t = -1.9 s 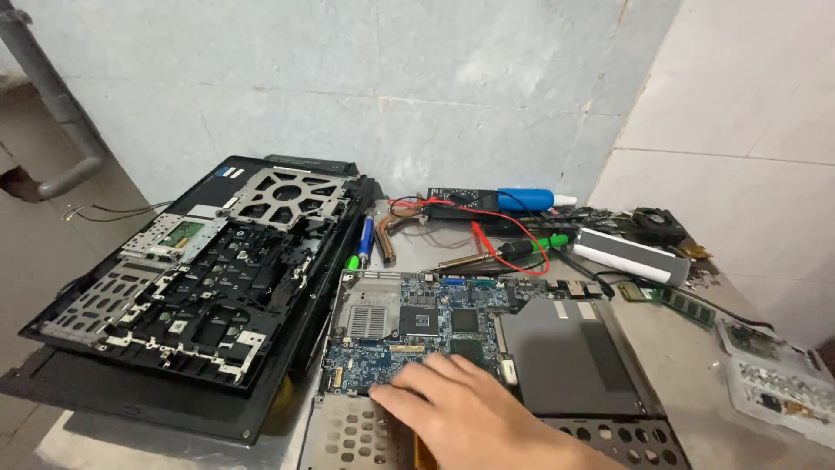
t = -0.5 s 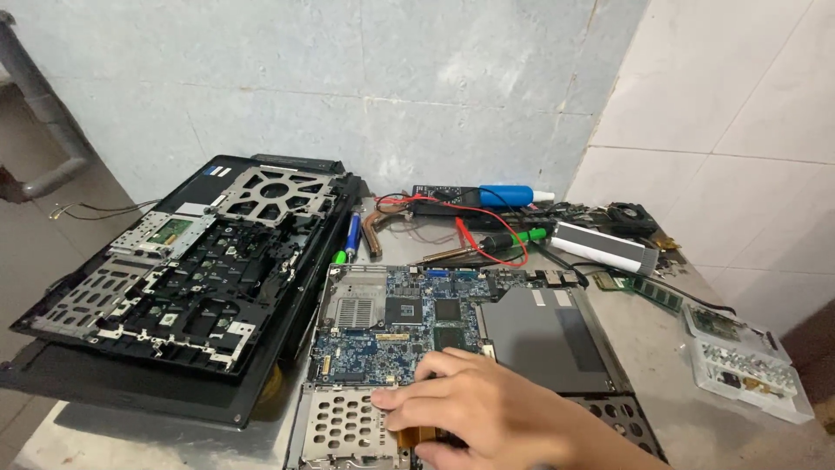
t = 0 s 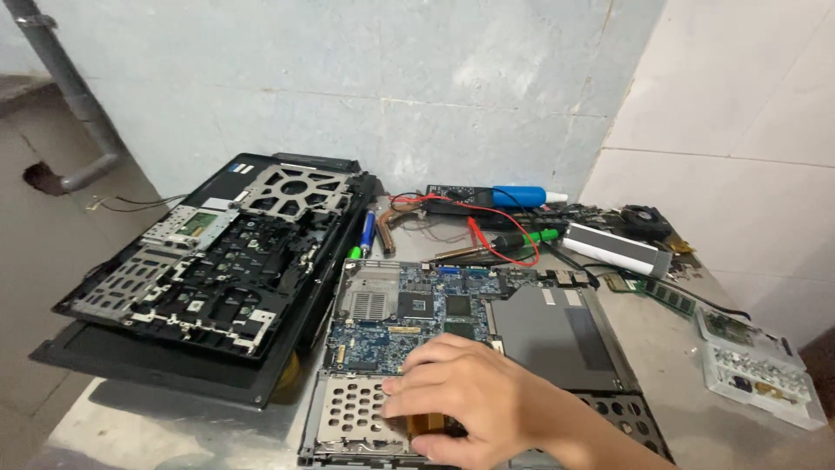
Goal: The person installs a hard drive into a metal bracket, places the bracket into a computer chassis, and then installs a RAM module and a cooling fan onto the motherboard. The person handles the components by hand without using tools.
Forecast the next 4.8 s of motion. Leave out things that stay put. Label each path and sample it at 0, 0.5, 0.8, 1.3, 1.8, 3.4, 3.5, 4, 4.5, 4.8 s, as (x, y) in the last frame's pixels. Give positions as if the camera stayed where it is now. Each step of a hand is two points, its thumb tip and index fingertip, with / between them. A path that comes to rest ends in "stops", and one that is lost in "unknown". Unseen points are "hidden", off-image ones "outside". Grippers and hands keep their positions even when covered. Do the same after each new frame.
white and grey rectangular case: (616, 251) (616, 251) (616, 251) (616, 251) (616, 251) (616, 251) (616, 251) (605, 240) (613, 202) (611, 189)
perforated metal bracket with orange ribbon cable: (365, 410) (352, 419) (363, 430) (373, 433) (383, 412) (512, 342) (512, 342) (512, 342) hidden hidden
right hand: (414, 440)/(384, 416) (413, 460)/(361, 400) outside/(392, 430) (390, 465)/(384, 438) (403, 450)/(396, 443) (432, 412)/(398, 390) (462, 375)/(426, 353) (621, 273)/(615, 226) (648, 220)/(634, 189) (629, 209)/(627, 171)

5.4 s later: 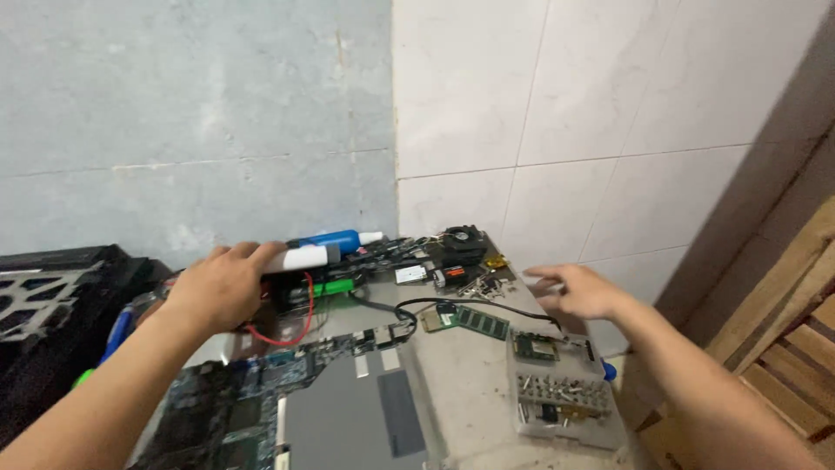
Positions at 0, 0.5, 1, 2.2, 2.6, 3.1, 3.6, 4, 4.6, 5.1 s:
white and grey rectangular case: (290, 261) (233, 287) stops
green RAM module: (481, 322) (481, 322) (481, 322) (481, 322) (481, 322) (458, 375) (254, 355) (75, 460) outside outside
left hand: (253, 288)/(275, 254) (429, 358)/(443, 323) (351, 388)/(367, 339) unknown
right hand: (540, 302)/(523, 272) (549, 332)/(535, 318) (585, 445)/(594, 435) (590, 433)/(583, 424) (550, 350)/(542, 342) (474, 379)/(467, 358) (320, 323)/(313, 292) (255, 379)/(271, 357) (231, 390)/(232, 360) outside/(283, 457)

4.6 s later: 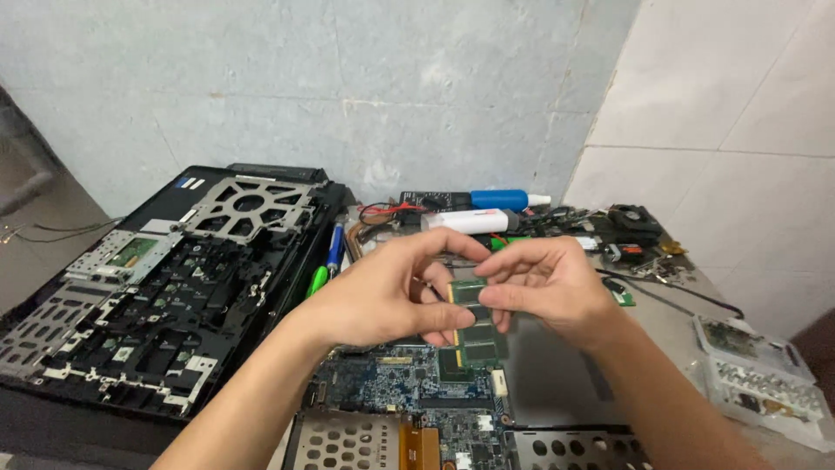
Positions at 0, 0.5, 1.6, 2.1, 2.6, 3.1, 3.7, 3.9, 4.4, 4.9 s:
green RAM module: (475, 322) (448, 336) (444, 327) (453, 361) (456, 377) stops
left hand: (463, 324)/(485, 260) (445, 321)/(433, 324) (441, 331)/(441, 312) (448, 352)/(449, 344) (447, 367)/(455, 363) (450, 371)/(459, 367) (448, 367)/(455, 368) stops
right hand: (486, 301)/(480, 278) (474, 394)/(504, 365) (470, 397)/(502, 372) (480, 391)/(505, 361) (496, 371)/(480, 370) (474, 369)/(487, 377) (474, 367)/(488, 376) (473, 368)/(486, 376) (471, 365)/(486, 374) (471, 361)/(486, 370)

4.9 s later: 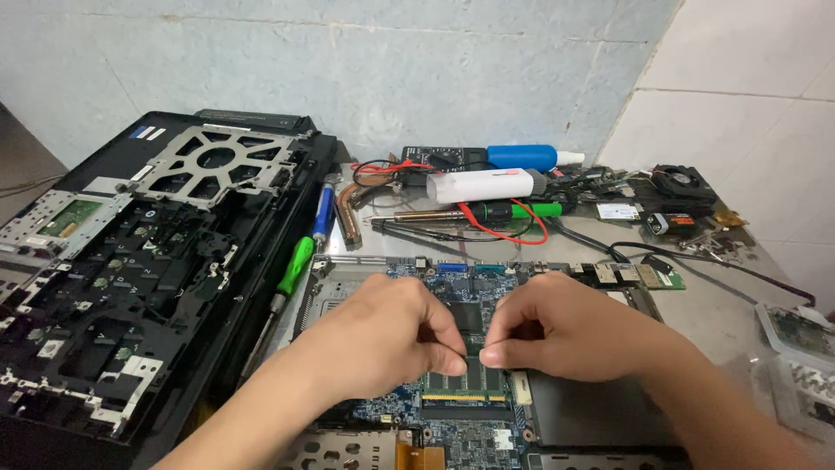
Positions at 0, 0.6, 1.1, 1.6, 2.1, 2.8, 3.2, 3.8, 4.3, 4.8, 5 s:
left hand: (459, 367)/(461, 363) (453, 366)/(461, 375) (455, 365)/(460, 374) (457, 366)/(464, 371) (459, 371)/(458, 376) (454, 380)/(447, 378) (450, 385)/(442, 376) (447, 392)/(429, 366) (438, 436)/(428, 370) (434, 425)/(421, 374) (433, 426)/(421, 380)
right hand: (483, 360)/(500, 370) (485, 370)/(504, 377) (484, 368)/(509, 376) (485, 368)/(505, 376) (484, 376)/(509, 381) (487, 384)/(508, 385) (485, 389)/(509, 378) (488, 400)/(511, 338) (486, 450)/(473, 369) (481, 431)/(463, 376) (482, 430)/(467, 382)

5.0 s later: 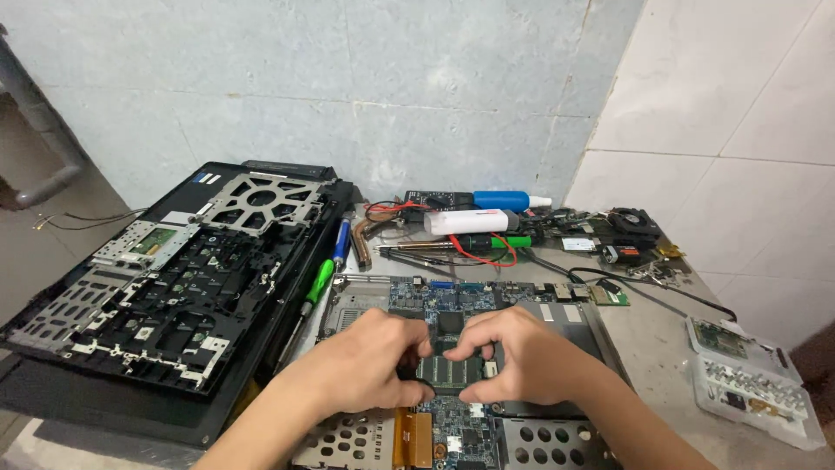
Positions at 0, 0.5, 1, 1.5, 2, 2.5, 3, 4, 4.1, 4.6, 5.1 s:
left hand: (424, 399)/(416, 365) (427, 400)/(418, 364) (429, 398)/(418, 378) (429, 396)/(419, 365) (429, 393)/(418, 363) (432, 394)/(419, 361) (431, 393)/(420, 363) (378, 365)/(425, 364) (376, 367)/(425, 366) (386, 367)/(427, 362) (420, 377)/(429, 363)
right hand: (462, 403)/(451, 368) (462, 402)/(445, 366) (463, 399)/(456, 381) (460, 400)/(455, 360) (463, 401)/(467, 364) (464, 402)/(467, 363) (467, 406)/(469, 363) (486, 407)/(481, 374) (486, 406)/(481, 376) (475, 392)/(513, 391) (480, 372)/(475, 366)

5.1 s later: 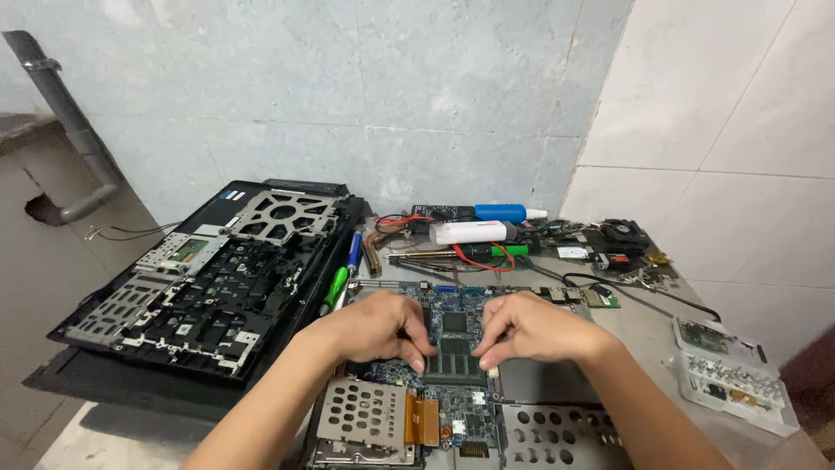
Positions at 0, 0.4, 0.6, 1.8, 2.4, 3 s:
left hand: (426, 367)/(434, 356) (429, 370)/(437, 356) (426, 364)/(429, 356) (351, 431)/(358, 375) (351, 438)/(356, 371) (361, 427)/(360, 377)
right hand: (480, 364)/(476, 360) (472, 366)/(473, 361) (477, 363)/(474, 359) (450, 456)/(433, 439) (464, 457)/(466, 456) (420, 445)/(395, 430)

